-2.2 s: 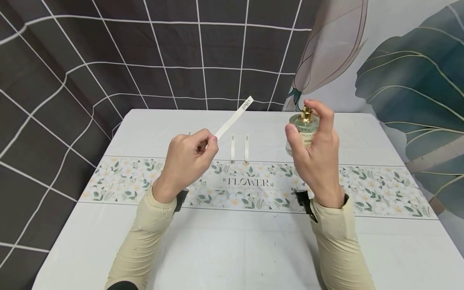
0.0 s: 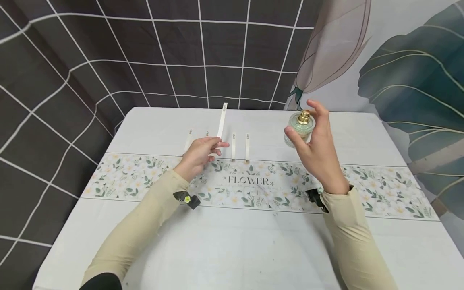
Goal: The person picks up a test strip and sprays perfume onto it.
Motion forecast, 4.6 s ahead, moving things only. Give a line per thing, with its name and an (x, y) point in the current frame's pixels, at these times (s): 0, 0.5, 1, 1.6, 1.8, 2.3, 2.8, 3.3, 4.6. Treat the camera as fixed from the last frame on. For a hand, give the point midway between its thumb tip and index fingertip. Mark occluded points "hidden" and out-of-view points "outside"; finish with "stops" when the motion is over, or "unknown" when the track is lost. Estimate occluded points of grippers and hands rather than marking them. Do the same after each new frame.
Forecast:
glass perfume bottle with gold nozzle: (299, 129) (289, 139) (286, 148) (286, 151) (286, 150) (285, 152) (286, 151) (287, 151) (301, 123)
white paper test strip: (222, 122) (222, 140) (223, 143) (224, 140) (224, 140) (224, 140) (224, 140) (224, 140) hidden
white paper test strip: (233, 146) (233, 146) (233, 146) (233, 146) (233, 146) (233, 146) (234, 144) (235, 137) (236, 111)
left hand: (225, 140) (226, 152) (227, 154) (226, 159) (223, 159) (231, 157) (235, 160) (232, 155) (222, 138)
right hand: (302, 114) (290, 129) (285, 139) (285, 143) (284, 144) (282, 145) (284, 147) (287, 146) (300, 107)

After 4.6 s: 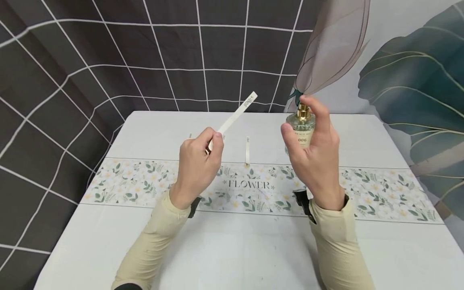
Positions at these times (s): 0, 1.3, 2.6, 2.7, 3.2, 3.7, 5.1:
glass perfume bottle with gold nozzle: (301, 127) (297, 131) (297, 130) (295, 131) (297, 128) (301, 129) (289, 147)
white paper test strip: (236, 115) (240, 120) (229, 110) (228, 108) (232, 110) (236, 122) (236, 146)
left hand: (221, 142) (225, 147) (225, 138) (226, 138) (235, 135) (239, 144) (241, 156)
right hand: (299, 111) (296, 114) (298, 117) (297, 117) (299, 114) (304, 117) (289, 140)

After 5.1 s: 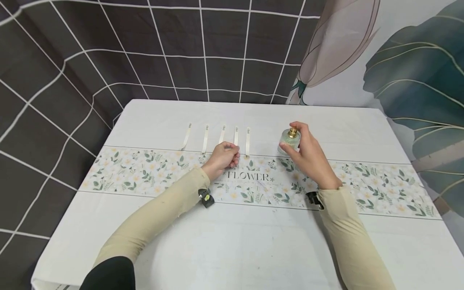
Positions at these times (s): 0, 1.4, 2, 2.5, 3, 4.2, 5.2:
glass perfume bottle with gold nozzle: (290, 140) (285, 148) (284, 150) (283, 151) (284, 151) (311, 125) (306, 127)
white paper test strip: (248, 141) (248, 141) (258, 141) (258, 133) (244, 102) (264, 106) (268, 111)
left hand: (241, 148) (252, 151) (253, 156) (251, 153) (231, 130) (243, 135) (245, 138)
right hand: (290, 133) (285, 142) (283, 144) (282, 148) (284, 150) (313, 104) (309, 107)

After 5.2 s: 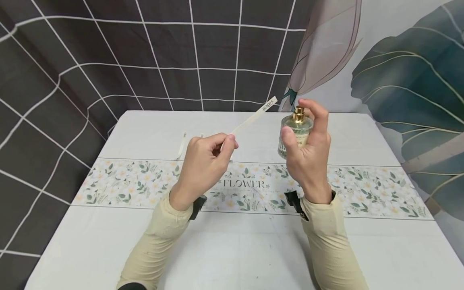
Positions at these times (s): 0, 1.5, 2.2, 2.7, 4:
glass perfume bottle with gold nozzle: (295, 132) (299, 132) (298, 132) (303, 125) (282, 149)
white paper test strip: (254, 117) (256, 118) (256, 118) (247, 103) (248, 144)
left hand: (237, 144) (240, 146) (240, 145) (245, 136) (258, 154)
right hand: (297, 113) (300, 114) (300, 114) (307, 106) (282, 142)

